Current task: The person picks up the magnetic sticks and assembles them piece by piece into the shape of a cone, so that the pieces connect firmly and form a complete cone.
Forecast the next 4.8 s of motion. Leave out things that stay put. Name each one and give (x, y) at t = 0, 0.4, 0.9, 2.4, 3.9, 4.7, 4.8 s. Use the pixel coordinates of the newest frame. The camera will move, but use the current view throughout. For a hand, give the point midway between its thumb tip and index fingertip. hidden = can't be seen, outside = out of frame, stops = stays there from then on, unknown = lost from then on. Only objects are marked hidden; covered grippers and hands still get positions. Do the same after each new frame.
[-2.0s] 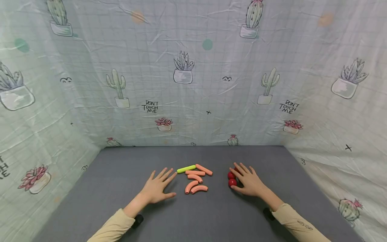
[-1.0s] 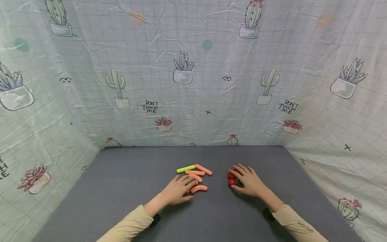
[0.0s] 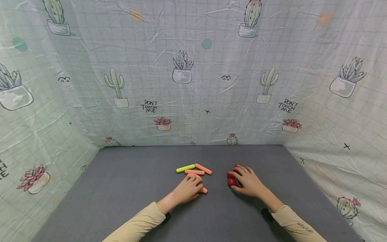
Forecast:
curved pink magnetic stick: (203, 190) (203, 193) (203, 191) (202, 188) (203, 182) stops
red magnetic ball: (232, 182) (232, 182) (231, 182) (232, 184) (216, 181) (211, 181) (210, 182)
left hand: (199, 193) (201, 193) (201, 192) (199, 189) (201, 185) stops
right hand: (229, 181) (230, 182) (229, 182) (232, 185) (213, 183) (208, 184) (207, 184)

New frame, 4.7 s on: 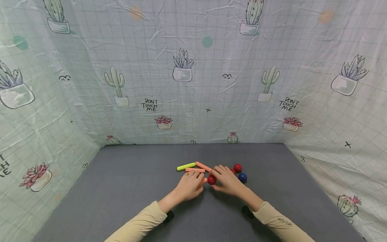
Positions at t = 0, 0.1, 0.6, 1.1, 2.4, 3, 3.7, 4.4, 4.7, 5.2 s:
curved pink magnetic stick: (204, 180) (203, 181) (195, 197) (192, 201) (190, 202) (191, 204) (193, 207) stops
curved pink magnetic stick: (195, 174) (195, 174) (195, 174) (195, 174) (195, 174) (196, 175) (205, 181) stops
red magnetic ball: (212, 179) (211, 180) (206, 184) (203, 188) (200, 187) (196, 187) stops
left hand: (202, 182) (202, 182) (199, 188) (196, 193) stops
right hand: (209, 182) (208, 182) (204, 187) (200, 188) (200, 178) (199, 180) (205, 183) (206, 181) (207, 181) (206, 184)

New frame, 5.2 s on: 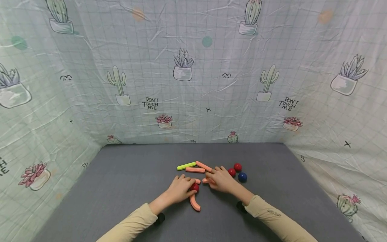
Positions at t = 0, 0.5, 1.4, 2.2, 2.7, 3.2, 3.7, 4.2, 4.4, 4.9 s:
right hand: (205, 183) (204, 185) (201, 185) (202, 186) (213, 181) (224, 176) (226, 174) (228, 174) (228, 173) (226, 175)

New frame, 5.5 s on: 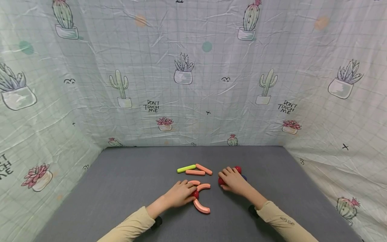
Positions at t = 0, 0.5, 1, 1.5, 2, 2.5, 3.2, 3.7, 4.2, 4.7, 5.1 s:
curved pink magnetic stick: (203, 186) (203, 186) (203, 186) (203, 186) (202, 186) (199, 187) (195, 189) stops
red magnetic ball: (195, 194) (195, 195) (195, 195) (195, 195) (195, 196) (196, 200) (196, 205) stops
red magnetic ball: (222, 181) (218, 183) (216, 186) (213, 187) (212, 185) (209, 184) (202, 184) (200, 184) hidden hidden hidden
left hand: (195, 196) (196, 196) (196, 196) (195, 197) (195, 198) (195, 201) (196, 205) stops
right hand: (219, 182) (215, 185) (213, 187) (210, 188) (209, 187) (208, 188) (202, 185) (198, 184) (191, 183) stops

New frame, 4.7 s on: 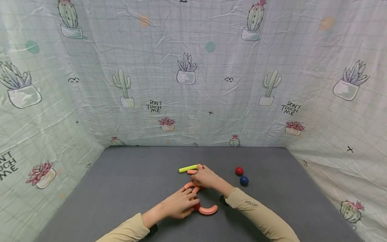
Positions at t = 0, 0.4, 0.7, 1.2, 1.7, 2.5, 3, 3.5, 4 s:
curved pink magnetic stick: (209, 211) (209, 211) (209, 211) (209, 212) (210, 210) (213, 206) (215, 204) stops
curved pink magnetic stick: (190, 184) (190, 183) (190, 181) (189, 180) (192, 176) (207, 177) (212, 178) stops
right hand: (191, 184) (192, 183) (190, 181) (191, 177) (196, 175) (210, 178) stops

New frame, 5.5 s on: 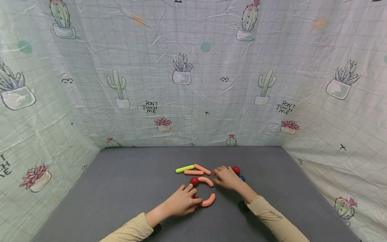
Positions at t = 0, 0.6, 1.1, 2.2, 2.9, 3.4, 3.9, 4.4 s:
red magnetic ball: (236, 170) hidden hidden (234, 169) (231, 169) (227, 173) (222, 179) (218, 185)
right hand: (213, 179) (228, 169) (230, 167) (232, 171) (229, 170) (224, 174) (220, 182) (215, 186)

